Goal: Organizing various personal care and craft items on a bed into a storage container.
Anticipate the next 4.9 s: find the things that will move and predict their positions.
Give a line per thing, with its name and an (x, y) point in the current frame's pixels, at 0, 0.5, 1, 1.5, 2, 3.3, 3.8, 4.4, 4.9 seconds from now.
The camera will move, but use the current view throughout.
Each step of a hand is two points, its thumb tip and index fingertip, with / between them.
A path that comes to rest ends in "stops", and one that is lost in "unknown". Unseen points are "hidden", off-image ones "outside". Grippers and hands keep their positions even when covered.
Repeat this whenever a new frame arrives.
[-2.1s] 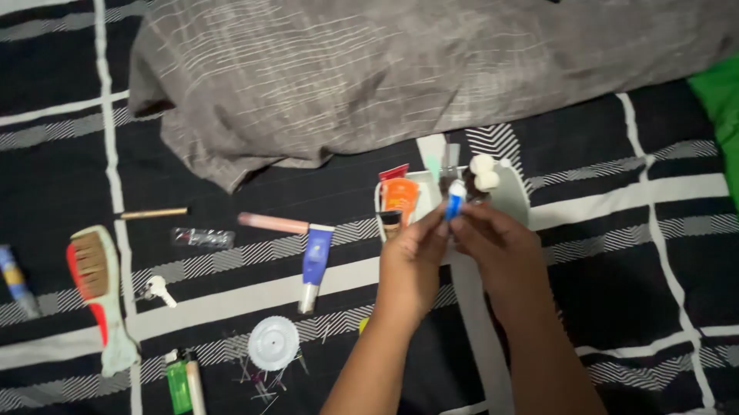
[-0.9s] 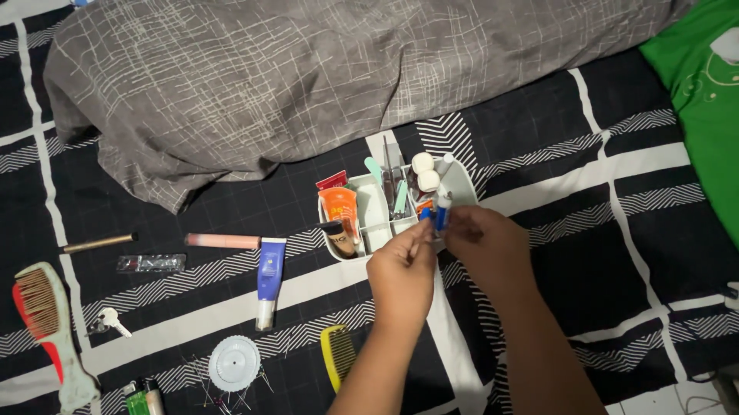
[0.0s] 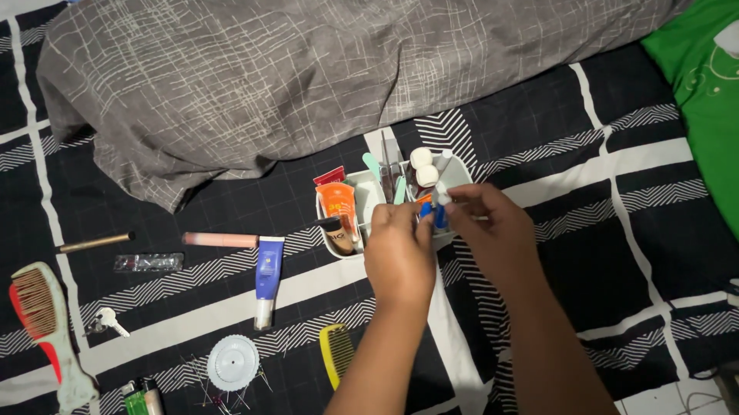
small orange tube: (424, 199) (424, 199) (424, 199) (424, 199) hidden (411, 202) (415, 206) (366, 232) (356, 224)
left hand: (427, 216)/(420, 210) (429, 219)/(428, 204) (433, 232)/(433, 208) (417, 218)/(420, 197) (416, 226)/(420, 209) (401, 207)/(405, 202) (404, 224)/(409, 216) (359, 250)/(358, 237) (356, 240)/(348, 225)
right hand: (448, 210)/(450, 195) (450, 214)/(447, 196) (451, 220)/(451, 202) (452, 217)/(453, 190) (443, 212)/(441, 191) (437, 216)/(434, 200) (429, 220)/(424, 210) (379, 240)/(378, 231) (367, 224)/(367, 215)

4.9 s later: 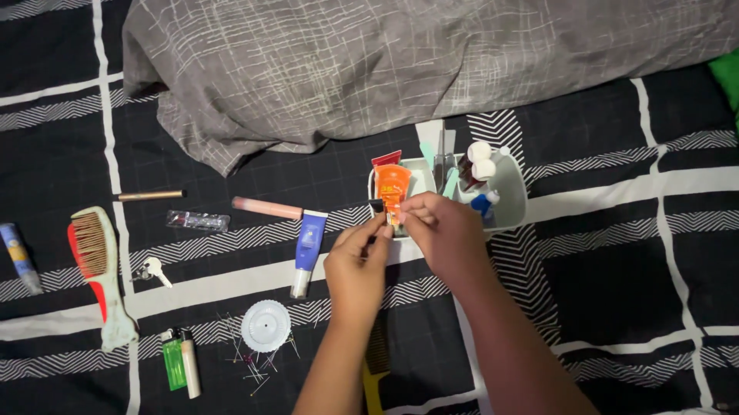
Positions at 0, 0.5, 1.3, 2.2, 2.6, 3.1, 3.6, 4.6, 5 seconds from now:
small orange tube: (394, 214) (393, 215) (374, 239) stops
cream cosmetic stick with black cap: (189, 364) (189, 364) (189, 364) (173, 331) (167, 319) (185, 311) (169, 306) (258, 253) (359, 227)
left hand: (390, 231)/(382, 215) (392, 227)/(388, 211) (279, 242)/(280, 227) (130, 322)/(133, 309) (154, 339)/(163, 337) (162, 328)/(172, 324) (154, 316)/(157, 309) (239, 263)/(252, 246) (338, 250)/(347, 232)
right hand: (402, 217)/(403, 208) (407, 213)/(412, 203) (295, 234)/(293, 227) (152, 316)/(150, 302) (198, 320)/(206, 307) (199, 320)/(199, 307) (186, 333)/(180, 301) (264, 290)/(264, 265) (356, 269)/(363, 251)

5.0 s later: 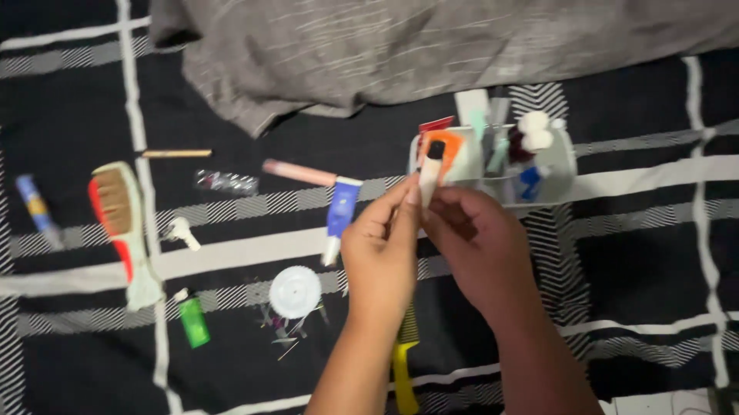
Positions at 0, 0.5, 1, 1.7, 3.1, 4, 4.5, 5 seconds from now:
cream cosmetic stick with black cap: (431, 173) (581, 178) (571, 162) (560, 170) hidden hidden hidden hidden
large blue tube with silver cap: (339, 216) (339, 216) (339, 216) (339, 216) (339, 216) (339, 216) (334, 196) (330, 199)
left hand: (414, 193)/(419, 177) (525, 216)/(556, 181) (534, 193)/(558, 156) (546, 177)/(548, 150) (366, 175)/(365, 147) (291, 222)/(290, 199) (315, 222)/(317, 211) (330, 217)/(337, 220)
right hand: (426, 216)/(432, 199) (563, 201)/(568, 187) (555, 186)/(570, 161) (530, 174)/(539, 156) (374, 171)/(376, 150) (306, 217)/(304, 199) (334, 225)/(339, 204) (330, 233)/(337, 204)

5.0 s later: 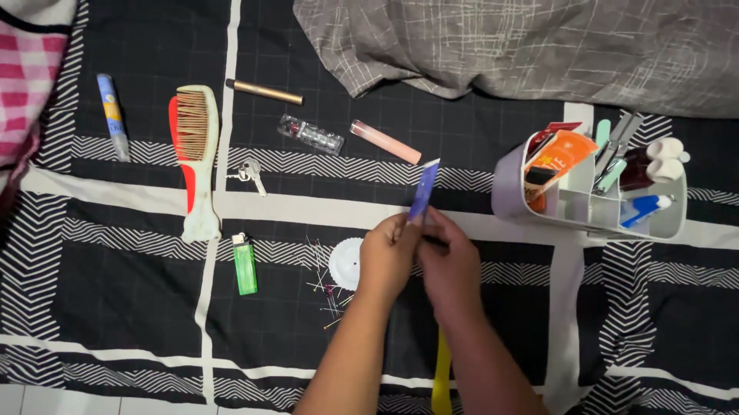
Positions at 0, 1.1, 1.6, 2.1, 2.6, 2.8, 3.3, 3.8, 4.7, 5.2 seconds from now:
large blue tube with silver cap: (421, 201) (467, 209) (581, 186) (569, 195) (545, 208) (542, 208) (532, 209) (527, 219) (529, 212) (521, 216)
beige foundation tube with black end: (537, 182) (537, 182) (537, 182) (537, 182) (537, 182) (537, 182) (525, 188) (545, 191) (526, 192) (511, 178)
left hand: (418, 220)/(420, 224) (453, 225)/(458, 224) (563, 208)/(570, 175) (555, 207)/(560, 187) (546, 212)/(540, 196) (543, 212)/(536, 198) (530, 200)/(523, 173) (555, 186)/(553, 179) (553, 186)/(550, 183) (542, 164)/(532, 164)
right hand: (415, 237)/(425, 207) (475, 220)/(472, 206) (585, 202)/(592, 178) (573, 206)/(585, 191) (553, 216)/(563, 204) (550, 215)/(561, 205) (548, 218)/(558, 206) (547, 229)/(555, 210) (554, 218)/(561, 194) (551, 225)/(558, 202)

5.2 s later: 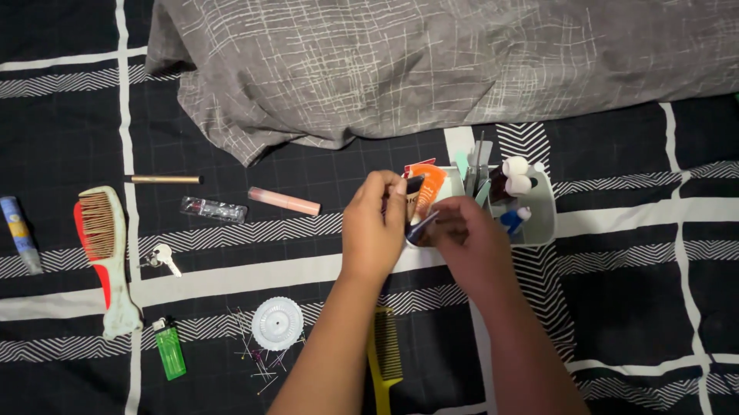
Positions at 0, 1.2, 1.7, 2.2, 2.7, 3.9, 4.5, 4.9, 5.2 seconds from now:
large blue tube with silver cap: (420, 228) (442, 247) stops
cream wide-tooth comb: (111, 261) (111, 261) (111, 261) (122, 231) (119, 225) (100, 298) (413, 296) (581, 250) (611, 216)
beige foundation tube with black end: (412, 195) (397, 215) stops
left hand: (402, 183)/(397, 184) (256, 247)/(260, 237) (72, 288)/(88, 278) (104, 273)/(109, 263) (119, 264)/(121, 259) (39, 391)/(100, 373) (363, 379)/(373, 359) (533, 296)/(524, 268) (561, 245)/(560, 224)
right hand: (436, 232)/(437, 211) (276, 242)/(277, 227) (98, 284)/(98, 271) (150, 267)/(158, 247) (126, 275)/(128, 269) outside/(103, 362) (413, 406)/(404, 363) (598, 334)/(586, 299) (634, 273)/(630, 261)

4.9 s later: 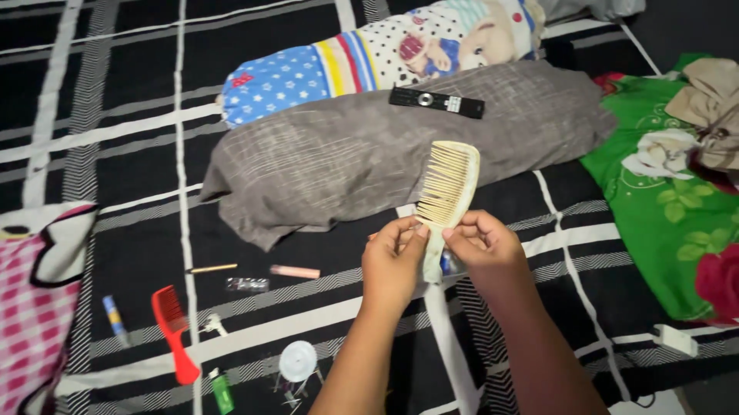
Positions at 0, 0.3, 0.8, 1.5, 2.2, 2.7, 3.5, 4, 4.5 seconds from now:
cream wide-tooth comb: (445, 207) (478, 202) (491, 200) (477, 206) (465, 161) (465, 161) hidden hidden hidden
red comb: (174, 333) (174, 333) (174, 333) (174, 333) (174, 333) (174, 333) (192, 260) (213, 261) (197, 258)
left hand: (424, 229)/(423, 221) (455, 220)/(456, 212) (480, 229)/(479, 216) (493, 229)/(472, 218) (461, 184)/(445, 175) (295, 233)/(286, 218) (186, 277)/(175, 273) (203, 267)/(211, 263) (195, 269)/(198, 259)
right hand: (446, 233)/(444, 223) (484, 222)/(484, 219) (493, 212)/(498, 210) (476, 224)/(475, 226) (453, 185)/(451, 180) (297, 224)/(294, 218) (197, 272)/(203, 258) (203, 263)/(218, 251) (197, 260)/(198, 257)

